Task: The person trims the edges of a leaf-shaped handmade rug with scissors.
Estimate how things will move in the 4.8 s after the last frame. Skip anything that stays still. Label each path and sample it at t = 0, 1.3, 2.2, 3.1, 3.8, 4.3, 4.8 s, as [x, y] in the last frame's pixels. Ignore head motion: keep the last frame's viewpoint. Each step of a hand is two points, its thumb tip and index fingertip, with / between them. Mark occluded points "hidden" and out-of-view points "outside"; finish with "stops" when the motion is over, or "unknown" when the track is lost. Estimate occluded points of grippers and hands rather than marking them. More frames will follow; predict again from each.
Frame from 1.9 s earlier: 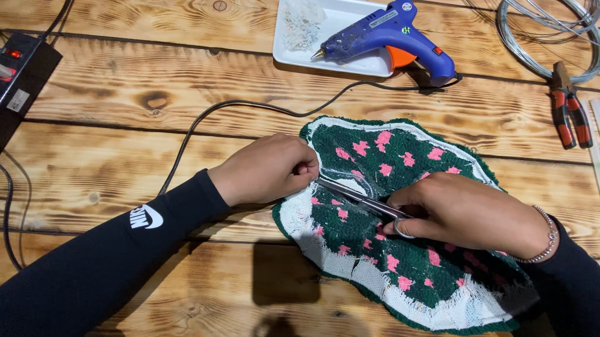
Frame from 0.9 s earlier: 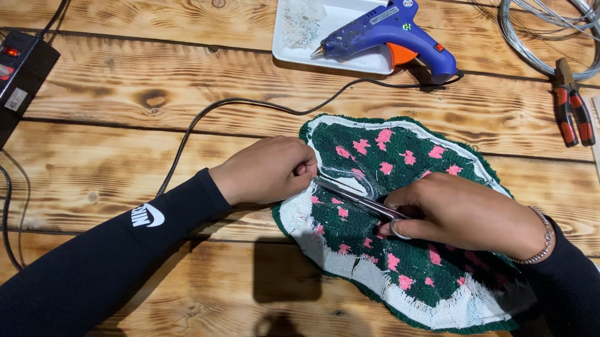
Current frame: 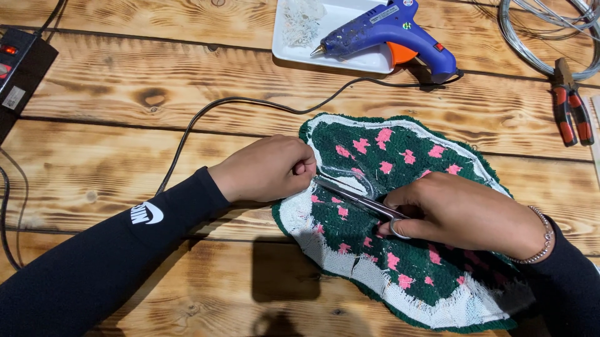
right hand: [380, 238]/[399, 224] [379, 240]/[389, 223] [376, 237]/[384, 214] [383, 241]/[386, 222] [379, 243]/[416, 231] [385, 240]/[385, 238] [381, 244]/[378, 235]

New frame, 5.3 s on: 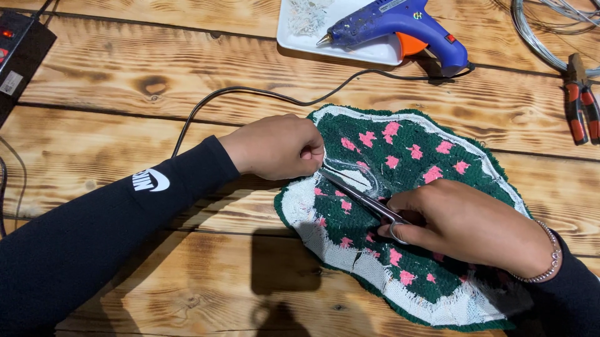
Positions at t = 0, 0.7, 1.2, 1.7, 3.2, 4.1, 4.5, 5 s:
metal scissors: [367, 200] [367, 201] [364, 201] [365, 202] [370, 197] [376, 184] [376, 176] [363, 196]
left hand: [314, 164]/[303, 166] [314, 166]/[304, 164] [314, 166]/[304, 166] [313, 166]/[306, 166] [314, 153]/[299, 152] [300, 25]/[294, 27] [296, 28]/[288, 28] [313, 165]/[310, 162]
right hand: [383, 237]/[383, 229] [386, 238]/[382, 226] [381, 237]/[379, 228] [380, 239]/[379, 223] [391, 236]/[389, 225] [383, 223]/[396, 220] [376, 211]/[412, 206] [380, 229]/[398, 222]

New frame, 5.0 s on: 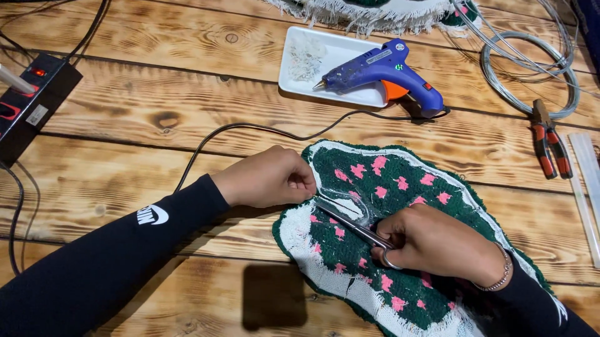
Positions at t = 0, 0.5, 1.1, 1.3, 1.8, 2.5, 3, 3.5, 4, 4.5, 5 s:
metal scissors: [356, 227] [357, 226] [357, 227] [357, 226] [358, 225] [359, 224] [367, 225] [365, 224] [368, 223] [364, 228] [359, 229]
left hand: [310, 196]/[306, 193] [309, 198]/[308, 196] [313, 196]/[304, 195] [314, 196]/[305, 196] [314, 196]/[306, 196] [315, 172]/[310, 175] [301, 57]/[296, 64] [303, 64]/[298, 65] [311, 60]/[295, 69] [312, 198]/[310, 197] [306, 208]/[302, 207]
right hand: [373, 258]/[390, 252] [370, 256]/[383, 252] [369, 258]/[386, 254] [368, 256]/[387, 254] [367, 253]/[392, 246] [368, 256]/[397, 249] [371, 259]/[409, 256] [370, 259]/[407, 256] [368, 255]/[404, 255] [371, 270]/[413, 250] [371, 267]/[402, 255]

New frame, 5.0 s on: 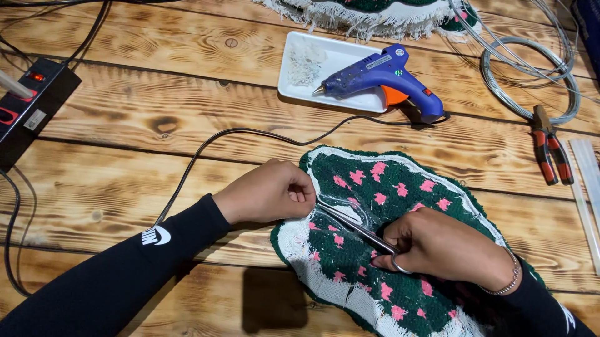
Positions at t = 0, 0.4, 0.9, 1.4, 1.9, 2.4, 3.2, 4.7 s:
left hand: [308, 210]/[304, 208] [307, 220]/[310, 209] [317, 209]/[309, 209] [316, 206]/[305, 208] [323, 200]/[299, 207] [318, 202]/[296, 207] [309, 205]/[303, 206] [315, 206]/[312, 206]
right hand: [373, 268]/[403, 257] [374, 273]/[406, 263] [372, 275]/[408, 261] [368, 275]/[399, 263] [366, 272]/[398, 261] [364, 272]/[392, 259] [364, 273]/[392, 260] [366, 264]/[385, 259]

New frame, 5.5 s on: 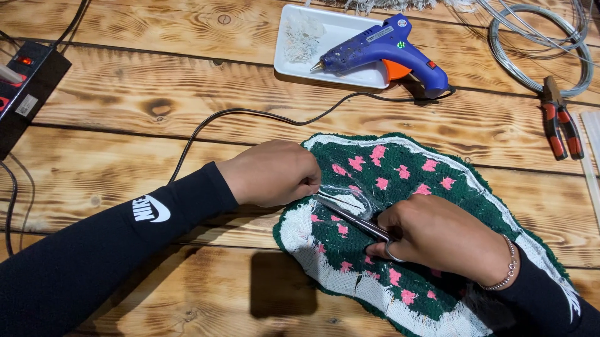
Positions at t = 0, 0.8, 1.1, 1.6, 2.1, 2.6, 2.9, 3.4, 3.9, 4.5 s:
metal scissors: [360, 222] [359, 223] [359, 222] [360, 221] [364, 225] [369, 225] [370, 220] [376, 199] [376, 194] [369, 186]
left hand: [312, 193]/[305, 190] [312, 191]/[304, 190] [314, 190]/[305, 190] [317, 191]/[305, 191] [313, 189]/[307, 189] [316, 191]/[305, 194] [310, 177]/[297, 184] [302, 42]/[284, 54] [301, 45]/[287, 50] [304, 155]/[291, 161]
right hand: [366, 258]/[395, 244] [364, 257]/[392, 245] [363, 257]/[393, 246] [366, 254]/[386, 242] [374, 264]/[402, 248] [375, 266]/[404, 250] [381, 259]/[406, 245] [375, 244]/[401, 232] [373, 235]/[405, 229] [379, 223]/[399, 228]

